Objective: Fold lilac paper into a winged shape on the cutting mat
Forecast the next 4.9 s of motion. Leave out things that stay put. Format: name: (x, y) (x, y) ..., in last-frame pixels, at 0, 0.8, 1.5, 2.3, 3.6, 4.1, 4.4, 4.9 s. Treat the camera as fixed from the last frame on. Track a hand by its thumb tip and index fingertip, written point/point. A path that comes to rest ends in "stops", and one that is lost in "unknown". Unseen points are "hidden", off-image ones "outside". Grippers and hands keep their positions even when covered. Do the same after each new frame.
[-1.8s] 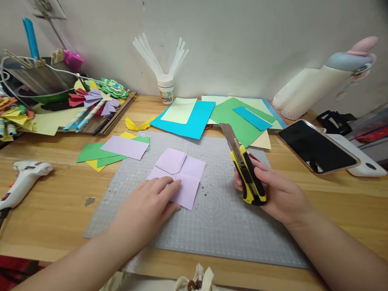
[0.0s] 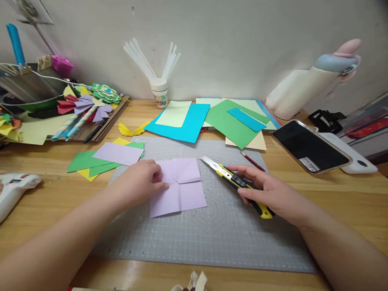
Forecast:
yellow and black utility knife: (242, 188) (239, 188) (240, 192) (236, 195) (237, 200) (234, 205) (235, 202) (232, 204)
left hand: (167, 183)/(157, 185) (176, 193)/(192, 186) (180, 193)/(193, 189) (180, 191)/(188, 190) (179, 191)/(196, 179) (178, 190)/(195, 178) (175, 189)/(186, 188) (173, 191)/(181, 193)
right hand: (237, 188)/(227, 169) (240, 197)/(225, 179) (240, 203)/(223, 183) (239, 210)/(222, 187) (239, 212)/(220, 191) (238, 216)/(218, 195) (239, 214)/(219, 193) (235, 217)/(217, 197)

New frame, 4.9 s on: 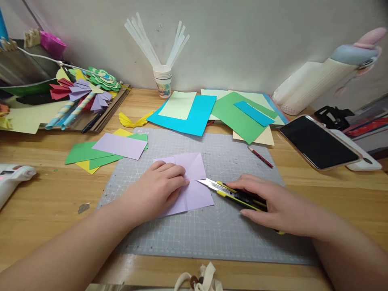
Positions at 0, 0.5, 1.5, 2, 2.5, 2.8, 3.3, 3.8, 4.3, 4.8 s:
yellow and black utility knife: (241, 199) (238, 202) (237, 198) (235, 201) (235, 207) (254, 191) (234, 201) (234, 201) (248, 180) (232, 200)
right hand: (245, 212)/(225, 191) (241, 214)/(223, 195) (241, 210)/(224, 189) (238, 213)/(221, 194) (240, 217)/(220, 200) (247, 200)/(234, 178) (236, 211)/(219, 191) (237, 214)/(219, 198) (242, 188)/(235, 170) (236, 210)/(218, 193)

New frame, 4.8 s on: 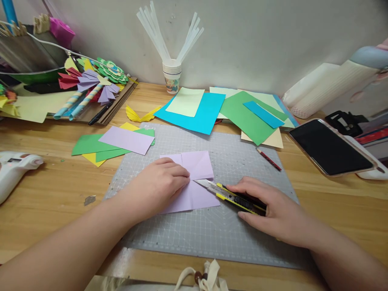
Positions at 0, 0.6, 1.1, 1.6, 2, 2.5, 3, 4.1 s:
yellow and black utility knife: (239, 200) (239, 202) (258, 194) (259, 196) (264, 190) (240, 200) (240, 199) (273, 197)
left hand: (185, 184)/(191, 185) (185, 184)/(191, 185) (185, 184)/(191, 186) (185, 184)/(191, 186) (185, 184)/(190, 187) (185, 185)/(191, 186) (185, 184)/(191, 186) (188, 201)/(189, 188)
right hand: (243, 211)/(225, 193) (244, 214)/(226, 197) (256, 206)/(242, 187) (259, 208)/(244, 187) (263, 201)/(248, 181) (243, 215)/(225, 194) (242, 210)/(225, 191) (261, 208)/(248, 185)

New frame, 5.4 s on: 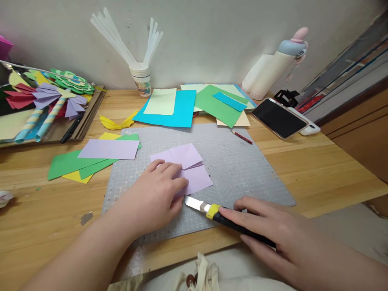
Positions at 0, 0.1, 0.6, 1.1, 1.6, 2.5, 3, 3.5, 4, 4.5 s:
yellow and black utility knife: (233, 223) (232, 221) (234, 222) (228, 221) (224, 215) (226, 205) (226, 201) (228, 195) (224, 189) (225, 190)
left hand: (181, 194)/(186, 191) (181, 193)/(186, 191) (179, 190)/(187, 189) (175, 186)/(187, 186) (175, 186)/(188, 186) (172, 183)/(186, 178) (164, 184)/(184, 176) (166, 185)/(185, 179) (165, 184)/(185, 179) (169, 179)/(186, 173)
right hand: (248, 230)/(215, 210) (247, 230)/(215, 208) (247, 231)/(216, 210) (242, 231)/(214, 210) (239, 225)/(214, 206) (236, 213)/(215, 198) (236, 208)/(215, 192) (236, 201)/(217, 188) (233, 194)/(214, 180) (233, 196)/(214, 182)

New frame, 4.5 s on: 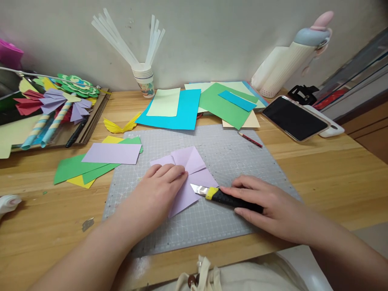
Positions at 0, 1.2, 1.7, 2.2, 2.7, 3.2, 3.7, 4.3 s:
yellow and black utility knife: (230, 200) (224, 204) (223, 200) (226, 196) (224, 194) (223, 193) (226, 190) (268, 161)
left hand: (170, 186)/(189, 179) (168, 188)/(183, 186) (167, 189)/(185, 186) (163, 190)/(185, 186) (165, 191)/(185, 187) (164, 192)/(185, 186) (164, 191)/(185, 186) (172, 184)/(186, 185)
right hand: (240, 207)/(219, 191) (238, 213)/(217, 196) (236, 207)/(216, 192) (235, 203)/(215, 189) (234, 201)/(215, 186) (233, 198)/(214, 184) (233, 193)/(215, 181) (276, 155)/(257, 156)

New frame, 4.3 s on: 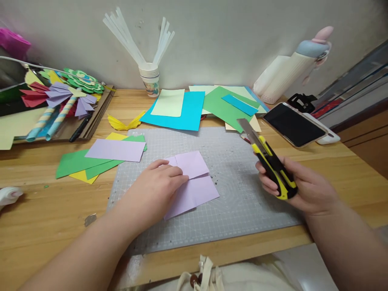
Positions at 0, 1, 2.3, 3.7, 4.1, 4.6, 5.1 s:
yellow and black utility knife: (270, 164) (255, 173) (218, 136) stops
left hand: (176, 183)/(189, 184) (179, 178)/(191, 177) (159, 166)/(164, 164) (167, 164)/(172, 157) (185, 188)/(197, 184) (183, 194)/(201, 185) (190, 193)/(202, 180)
right hand: (278, 158)/(259, 159) (253, 162)/(242, 163) (215, 143)/(208, 130) (200, 156)/(197, 157) (196, 158)/(190, 154) (197, 160)/(189, 157) (211, 173)/(198, 175)

